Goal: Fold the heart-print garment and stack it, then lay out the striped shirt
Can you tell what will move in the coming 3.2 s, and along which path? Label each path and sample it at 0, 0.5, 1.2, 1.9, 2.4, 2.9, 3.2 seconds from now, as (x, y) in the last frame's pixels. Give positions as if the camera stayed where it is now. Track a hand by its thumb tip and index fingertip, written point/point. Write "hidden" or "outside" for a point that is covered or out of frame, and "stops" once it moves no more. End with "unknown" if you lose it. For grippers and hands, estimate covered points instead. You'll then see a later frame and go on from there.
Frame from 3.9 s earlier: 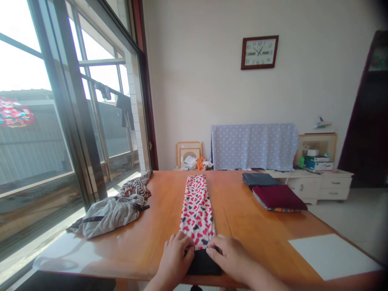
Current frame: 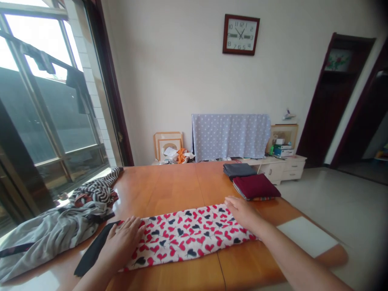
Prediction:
heart-print garment with black trim: (185, 235) (184, 234) (184, 243) (184, 243) (184, 243) (184, 243) (183, 253)
left hand: (134, 239)/(145, 229) (137, 245)/(145, 231) (211, 241)/(208, 225) (213, 242)/(208, 225) (189, 239)/(181, 223) (136, 243)/(128, 231) (121, 240)/(118, 230)
right hand: (228, 204)/(225, 201) (229, 219)/(229, 206) (213, 235)/(212, 218) (231, 216)/(232, 207) (233, 224)/(233, 212) stops

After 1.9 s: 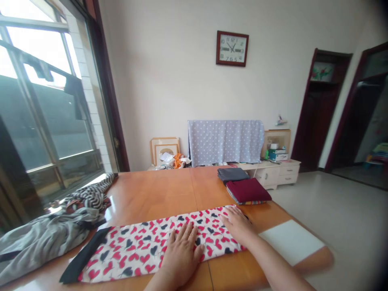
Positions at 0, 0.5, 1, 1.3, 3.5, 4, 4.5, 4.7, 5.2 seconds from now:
heart-print garment with black trim: (171, 242) (171, 242) (171, 242) (172, 255) (180, 247) (219, 236) (210, 226) (209, 226) (225, 231)
left hand: (204, 245)/(200, 228) (181, 242)/(174, 227) (128, 247)/(121, 236) (113, 245)/(111, 235) (131, 212)/(129, 210) (206, 192)/(203, 190) (247, 207)/(240, 207) (245, 206)/(238, 207) (211, 214)/(210, 212)
right hand: (223, 219)/(225, 210) (226, 227)/(227, 215) (227, 227)/(226, 217) (225, 226)/(227, 214) (224, 220)/(227, 208) (247, 203)/(238, 200) (255, 201)/(241, 199) (259, 201)/(242, 198) (245, 216)/(241, 199)

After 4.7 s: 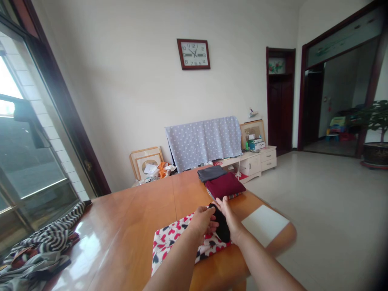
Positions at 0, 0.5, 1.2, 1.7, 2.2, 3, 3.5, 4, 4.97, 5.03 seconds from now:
heart-print garment with black trim: (181, 238) (195, 239) (193, 238) (192, 237) (192, 237) (193, 237) (192, 241) stops
left hand: (214, 207)/(210, 209) (181, 224)/(181, 223) (180, 257)/(180, 265) (186, 263)/(189, 269) (186, 250)/(189, 261) (190, 260)/(196, 249) (173, 247)/(176, 247) (173, 268)/(169, 249) (187, 243)/(181, 226) (187, 244)/(182, 227)
right hand: (226, 198)/(215, 198) (217, 216)/(214, 200) (220, 205)/(219, 207) (214, 210)/(215, 214) (222, 208)/(224, 213) (230, 218)/(233, 222) unknown

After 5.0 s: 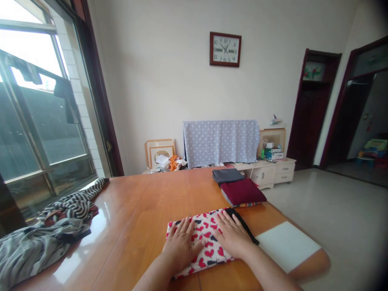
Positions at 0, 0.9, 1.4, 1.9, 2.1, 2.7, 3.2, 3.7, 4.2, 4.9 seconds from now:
heart-print garment with black trim: (207, 240) (209, 241) (182, 244) (174, 253) (174, 253) (173, 251) (180, 230) (186, 233) (187, 246) (188, 246)
left hand: (204, 242)/(197, 223) (207, 218)/(203, 219) (179, 220)/(174, 225) (170, 227)/(166, 229) (169, 227)/(166, 228) (165, 217)/(167, 210) (161, 218)/(164, 216) (165, 247)/(168, 247) (158, 238)/(160, 244) (167, 224)/(166, 228)

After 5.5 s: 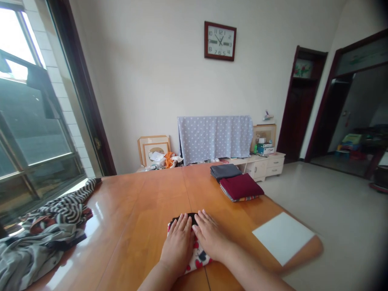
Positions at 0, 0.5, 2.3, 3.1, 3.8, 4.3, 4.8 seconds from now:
heart-print garment with black trim: (195, 243) (195, 243) (202, 238) (215, 234) (245, 175) (243, 179) (246, 181)
left hand: (191, 232)/(192, 219) (194, 233)/(189, 218) (186, 219)/(193, 219) (200, 217)/(204, 218) (223, 161)/(224, 166) (220, 165)/(221, 170) (228, 167)/(233, 176)
right hand: (194, 226)/(194, 214) (196, 228)/(196, 215) (224, 216)/(207, 221) (230, 224)/(223, 216) (255, 175)/(251, 170) (253, 173)/(249, 174) (256, 176)/(250, 172)

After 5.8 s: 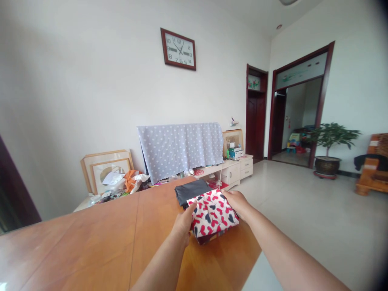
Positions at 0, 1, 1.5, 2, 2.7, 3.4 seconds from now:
left hand: (197, 205)/(196, 211) (198, 207)/(196, 208) (206, 205)/(208, 198) (208, 211)/(203, 201) (207, 213)/(202, 203) (187, 227)/(179, 217)

